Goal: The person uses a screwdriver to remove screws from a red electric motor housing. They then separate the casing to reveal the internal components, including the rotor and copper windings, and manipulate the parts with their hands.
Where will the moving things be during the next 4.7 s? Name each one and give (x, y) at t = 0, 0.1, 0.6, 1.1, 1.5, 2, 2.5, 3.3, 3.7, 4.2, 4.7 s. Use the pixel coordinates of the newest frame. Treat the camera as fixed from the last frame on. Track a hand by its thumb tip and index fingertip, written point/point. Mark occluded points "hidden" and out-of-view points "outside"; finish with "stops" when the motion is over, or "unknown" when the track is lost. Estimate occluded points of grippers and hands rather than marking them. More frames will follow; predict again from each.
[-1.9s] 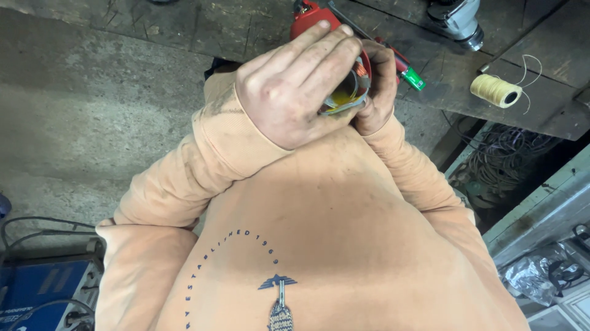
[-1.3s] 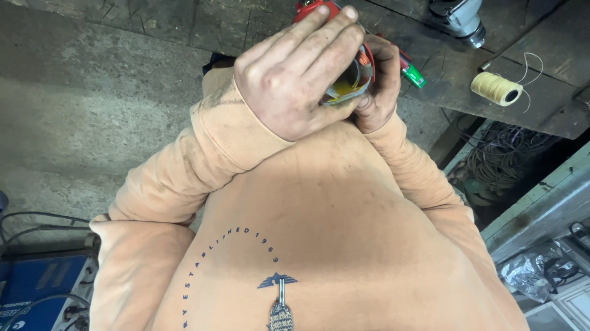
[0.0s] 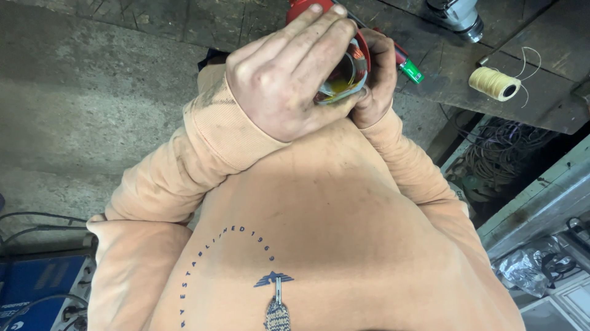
red motor housing: (318, 14) (318, 13) (317, 10) (322, 9) (317, 8) (315, 7) (314, 5) outside (317, 4) stops
steel stator with copper windings: (344, 75) (344, 75) (346, 78) (347, 77) (346, 76) (349, 76) (352, 72) (352, 67) (355, 75) (357, 73) (359, 67)
left hand: (348, 90)/(346, 19) (347, 91)/(346, 19) (350, 90)/(346, 23) (351, 88)/(348, 19) (354, 91)/(344, 21) (355, 85)/(350, 17) (352, 85)/(342, 22) (355, 80)/(348, 12) (357, 88)/(348, 24) stops
right hand: (354, 103)/(356, 42) (354, 103)/(356, 42) (339, 85)/(357, 41) (344, 82)/(360, 39) (350, 95)/(361, 36) (354, 65)/(362, 37) (354, 63)/(363, 36) (351, 67)/(366, 36) (346, 69)/(366, 39) (357, 78)/(373, 36) (365, 91)/(378, 36)

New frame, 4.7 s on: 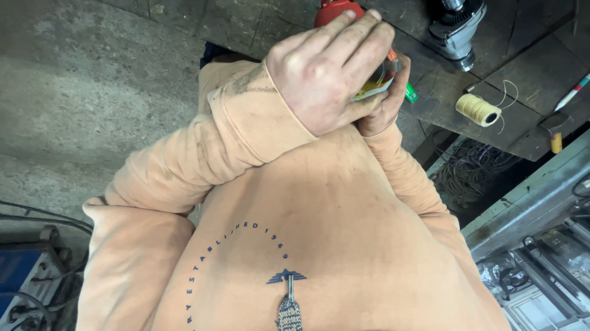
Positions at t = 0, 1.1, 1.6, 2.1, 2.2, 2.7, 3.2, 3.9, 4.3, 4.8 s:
red motor housing: (338, 15) (338, 58) (335, 53) (319, 78) (323, 80) (326, 84) (335, 82) (318, 85) (301, 82) (300, 82)
steel stator with copper windings: (377, 76) (328, 78) (313, 81) (302, 103) (307, 102) (306, 102) (303, 96) (262, 74) (242, 72) (240, 62)
left hand: (370, 94)/(381, 30) (333, 112)/(343, 41) (316, 119)/(326, 47) (297, 142)/(332, 71) (300, 146)/(340, 76) (299, 148)/(336, 77) (303, 145)/(329, 72) (283, 134)/(254, 32) (267, 125)/(229, 39) (246, 89)/(238, 37)
right hand: (372, 101)/(384, 53) (345, 98)/(349, 62) (336, 104)/(345, 68) (356, 80)/(359, 66) (352, 76)/(353, 60) (341, 82)/(345, 69) (355, 75)/(361, 65) (363, 80)/(356, 64) (354, 69)/(347, 67) (352, 83)/(357, 74)

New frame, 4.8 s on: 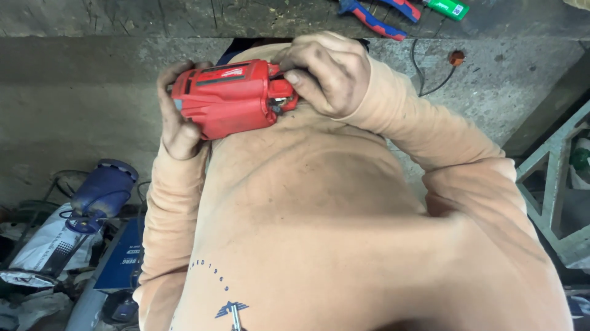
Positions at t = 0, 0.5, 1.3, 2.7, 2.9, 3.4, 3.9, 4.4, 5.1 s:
red motor housing: (232, 97) (228, 100) (178, 45) (325, 4) (332, 6) (284, 37) (278, 68) (301, 31) (319, 11)
steel stator with copper windings: (176, 101) (174, 88) hidden (251, 70) (258, 69) (209, 100) (233, 100) (260, 99) (257, 83)
left hand: (174, 132)/(179, 70) (211, 132)/(192, 58) (143, 102)/(123, 18) (262, 95)/(182, 42) (255, 89)/(205, 45) (248, 99)/(193, 78) (231, 91)/(207, 70) (244, 88)/(211, 90) (246, 70)/(212, 63)
right hand: (290, 73)/(288, 63) (300, 109)/(296, 96) (527, 138)/(494, 107) outside (403, 11)/outside (319, 110)/(269, 19) (306, 150)/(253, 93) (359, 62)/(284, 20) (416, 0)/outside

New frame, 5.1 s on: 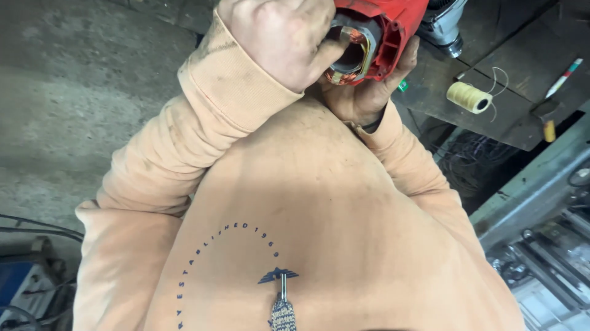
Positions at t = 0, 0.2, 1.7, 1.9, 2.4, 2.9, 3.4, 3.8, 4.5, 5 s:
red motor housing: (389, 23) (396, 23) (393, 18) (396, 18) (393, 23) (365, 31) (295, 80) (296, 85) (300, 86) (300, 91)
steel stator with copper windings: (350, 51) (356, 54) (360, 54) (361, 53) (358, 54) (348, 81) (306, 118) (305, 128) stops
left hand: (343, 38)/(320, 21) (342, 42)/(321, 26) (346, 68)/(361, 11) (347, 64)/(366, 14) (352, 74)/(372, 15) (336, 98)/outside (303, 142)/(308, 46) (305, 137)/(310, 52) (303, 137)/(317, 54) (302, 142)/(323, 61)
right hand: (423, 47)/(354, 20) (427, 43)/(360, 29) (377, 109)/(361, 68) (368, 109)/(358, 66) (344, 83)/(344, 26) (308, 65)/(320, 5) (337, 165)/(391, 85) (311, 157)/(326, 91) (307, 151)/(326, 85) (307, 162)/(327, 92)

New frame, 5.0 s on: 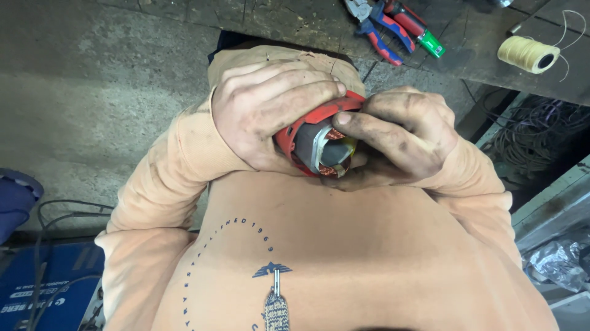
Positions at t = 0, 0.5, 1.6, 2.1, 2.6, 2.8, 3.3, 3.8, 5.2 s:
steel stator with copper windings: (327, 149) (322, 151) (324, 157) (321, 159) (321, 158) (321, 160) (329, 157) (322, 155) (319, 158)
left hand: (323, 161)/(336, 88) (319, 166)/(333, 93) (318, 150)/(323, 93) (322, 148)/(321, 89) (321, 152)/(326, 87) (323, 143)/(326, 89) (317, 162)/(338, 90) (312, 163)/(336, 90) (306, 162)/(324, 95)
right hand: (330, 179)/(342, 118) (322, 165)/(335, 119) (328, 178)/(330, 138) (323, 189)/(333, 134) (324, 196)/(340, 129) (323, 195)/(340, 131) (332, 175)/(332, 142) (335, 157)/(321, 138) (329, 165)/(325, 132)

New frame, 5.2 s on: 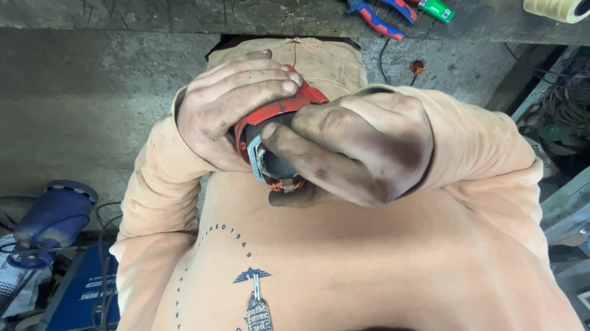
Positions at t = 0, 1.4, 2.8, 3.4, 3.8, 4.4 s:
red motor housing: (277, 108) (266, 113) (279, 105) (283, 95) (284, 92) (278, 86)
steel stator with copper windings: (275, 156) (288, 161) (319, 138) (300, 134) (294, 137) (289, 134)
left hand: (288, 158)/(288, 85) (292, 153)/(297, 86) (301, 154)/(275, 76) (301, 145)/(282, 68) (298, 132)/(284, 67) (302, 132)/(286, 64)
right hand: (292, 162)/(272, 129) (304, 176)/(305, 137) (326, 176)/(339, 119) (296, 182)/(305, 98) (294, 174)/(288, 103) (296, 176)/(278, 107)

